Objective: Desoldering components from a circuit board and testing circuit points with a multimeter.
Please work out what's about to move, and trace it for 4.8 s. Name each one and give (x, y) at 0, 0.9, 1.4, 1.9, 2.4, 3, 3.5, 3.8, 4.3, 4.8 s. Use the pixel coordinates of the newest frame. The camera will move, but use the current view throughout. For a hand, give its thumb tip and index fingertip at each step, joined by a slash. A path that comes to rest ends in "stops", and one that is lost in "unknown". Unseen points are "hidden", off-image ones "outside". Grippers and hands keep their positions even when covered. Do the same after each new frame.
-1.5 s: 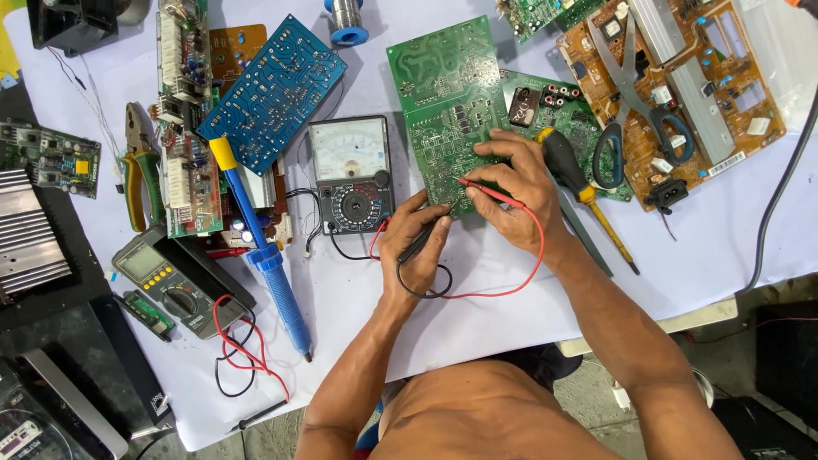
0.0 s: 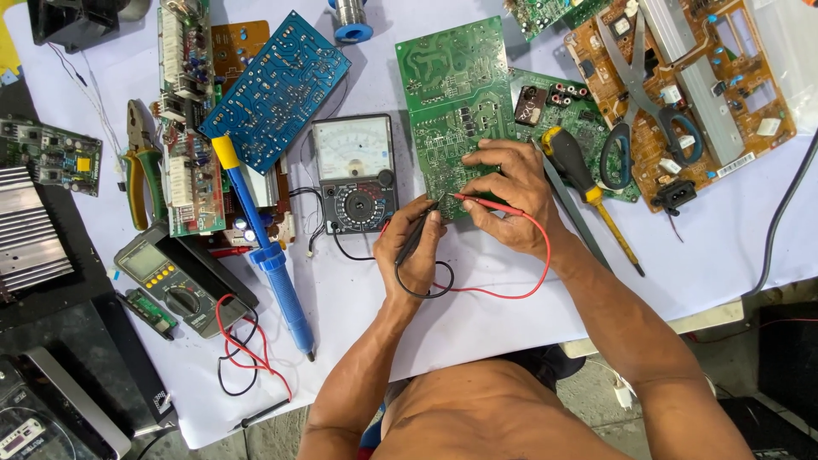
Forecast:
red multimeter probe: (489, 204) (483, 196) (479, 185) (479, 187) (486, 175) (473, 178) (476, 181) (483, 183) stops
black multimeter probe: (413, 238) (410, 228) (423, 219) (422, 221) (420, 215) (419, 211) (422, 209) stops
left hand: (435, 213)/(432, 205) (423, 207)/(418, 195) (439, 196)/(433, 186) (440, 199)/(434, 189) (434, 195)/(428, 183) (433, 187)/(427, 175) (434, 186)/(428, 174) (436, 187)/(430, 175) stops
right hand: (461, 198)/(462, 192) (454, 188)/(458, 181) (452, 181)/(455, 171) (455, 183)/(458, 176) (459, 174)/(458, 163) (451, 175)/(451, 164) (453, 177)/(453, 166) (457, 178)/(459, 168) stops

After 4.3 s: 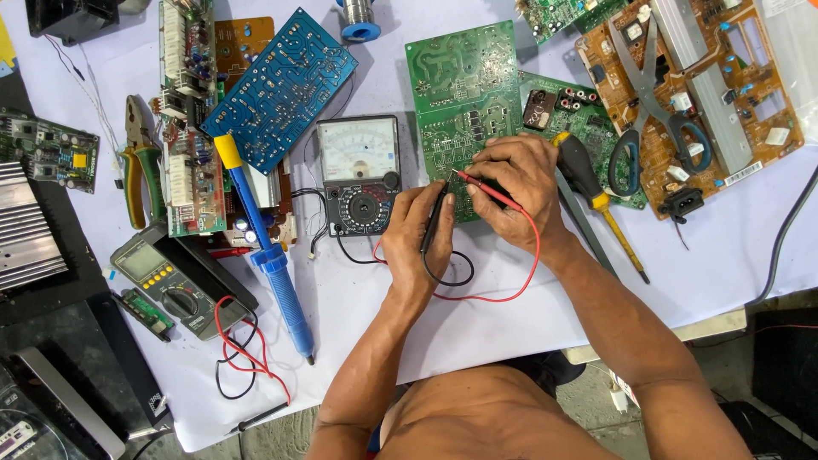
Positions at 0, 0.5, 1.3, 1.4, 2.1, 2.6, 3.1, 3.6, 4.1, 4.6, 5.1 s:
red multimeter probe: (489, 189) (491, 192) (491, 192) (491, 194) (492, 198) (491, 201) (496, 197) (486, 193) (486, 195) (470, 202) (468, 206)
black multimeter probe: (433, 218) (434, 218) (434, 221) (434, 221) (424, 231) (425, 229) (433, 224) (435, 221) (416, 228) stops
left hand: (449, 196)/(444, 181) (448, 194)/(442, 181) (449, 196)/(444, 184) (449, 198)/(444, 186) (437, 208)/(433, 197) (442, 206)/(436, 197) (449, 201)/(444, 190) (450, 198)/(444, 184) (431, 201)/(426, 190) (434, 203)/(428, 193) (432, 205)/(424, 197)
right hand: (466, 184)/(468, 174) (467, 185)/(469, 177) (468, 186)/(471, 177) (467, 188)/(471, 181) (465, 194)/(466, 185) (465, 196)/(467, 188) (468, 190)/(470, 181) (464, 190)/(467, 177) (463, 187)/(466, 174) (451, 199)/(452, 184) (447, 203)/(447, 188)

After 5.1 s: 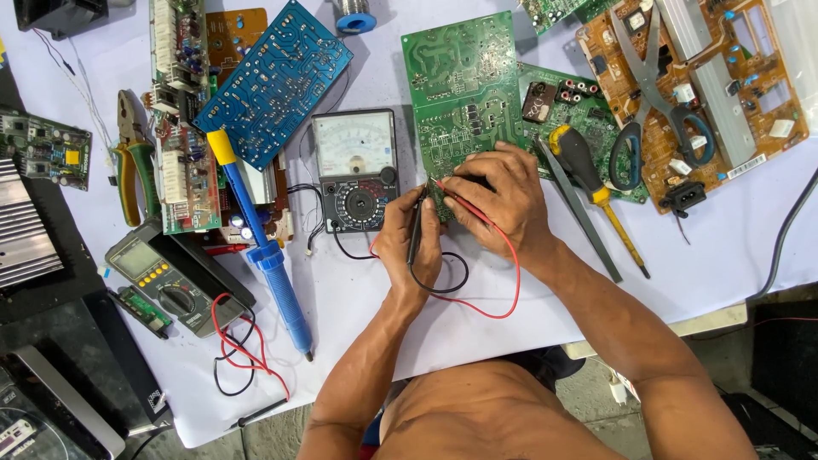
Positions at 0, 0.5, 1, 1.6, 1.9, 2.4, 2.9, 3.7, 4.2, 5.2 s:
red multimeter probe: (465, 203) (467, 205) (467, 205) (473, 211) (474, 214) (470, 213) (473, 216) stops
black multimeter probe: (415, 230) (415, 234) (413, 237) (414, 240) stops
left hand: (429, 201)/(421, 193) (428, 206)/(422, 199) (427, 208)/(423, 201) (429, 211)/(423, 205) (430, 213)/(423, 208) stops
right hand: (444, 200)/(445, 185) (444, 204)/(447, 190) (445, 202)/(446, 189) (447, 206)/(448, 195) (447, 209)/(450, 199) (446, 208)/(447, 197) (446, 211)/(449, 202) stops

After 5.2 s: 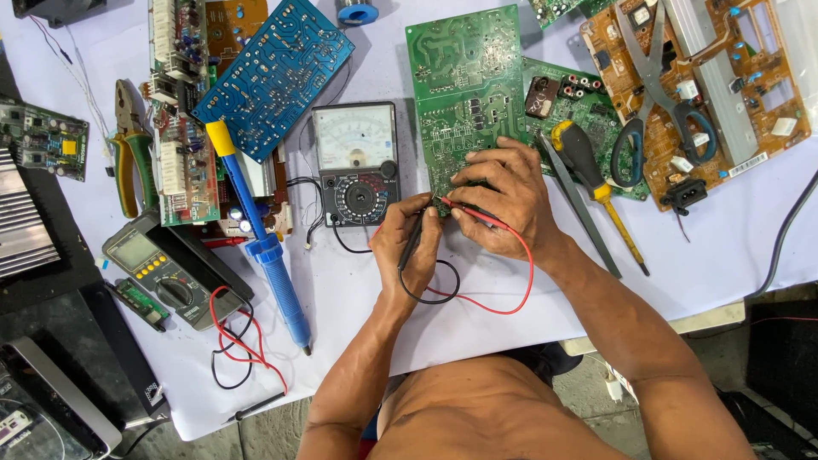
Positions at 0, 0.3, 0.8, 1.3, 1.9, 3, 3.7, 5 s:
red multimeter probe: (477, 215) (482, 209) (481, 201) (494, 162) (489, 180) (493, 172) (504, 174) (501, 170)
black multimeter probe: (412, 239) (409, 240) (426, 225) (425, 200) (419, 205) stops
left hand: (431, 211)/(426, 206) (430, 211)/(425, 205) (444, 203)/(438, 189) (442, 176)/(434, 165) (438, 176)/(432, 169) (435, 177)/(433, 170) (444, 181)/(442, 174) (443, 179)/(441, 171)
right hand: (448, 208)/(449, 200) (456, 204)/(456, 196) (458, 196)/(458, 185) (465, 158)/(468, 147) (459, 175)/(462, 167) (467, 165)/(465, 158) (475, 167)/(474, 164) (472, 163)/(472, 159)

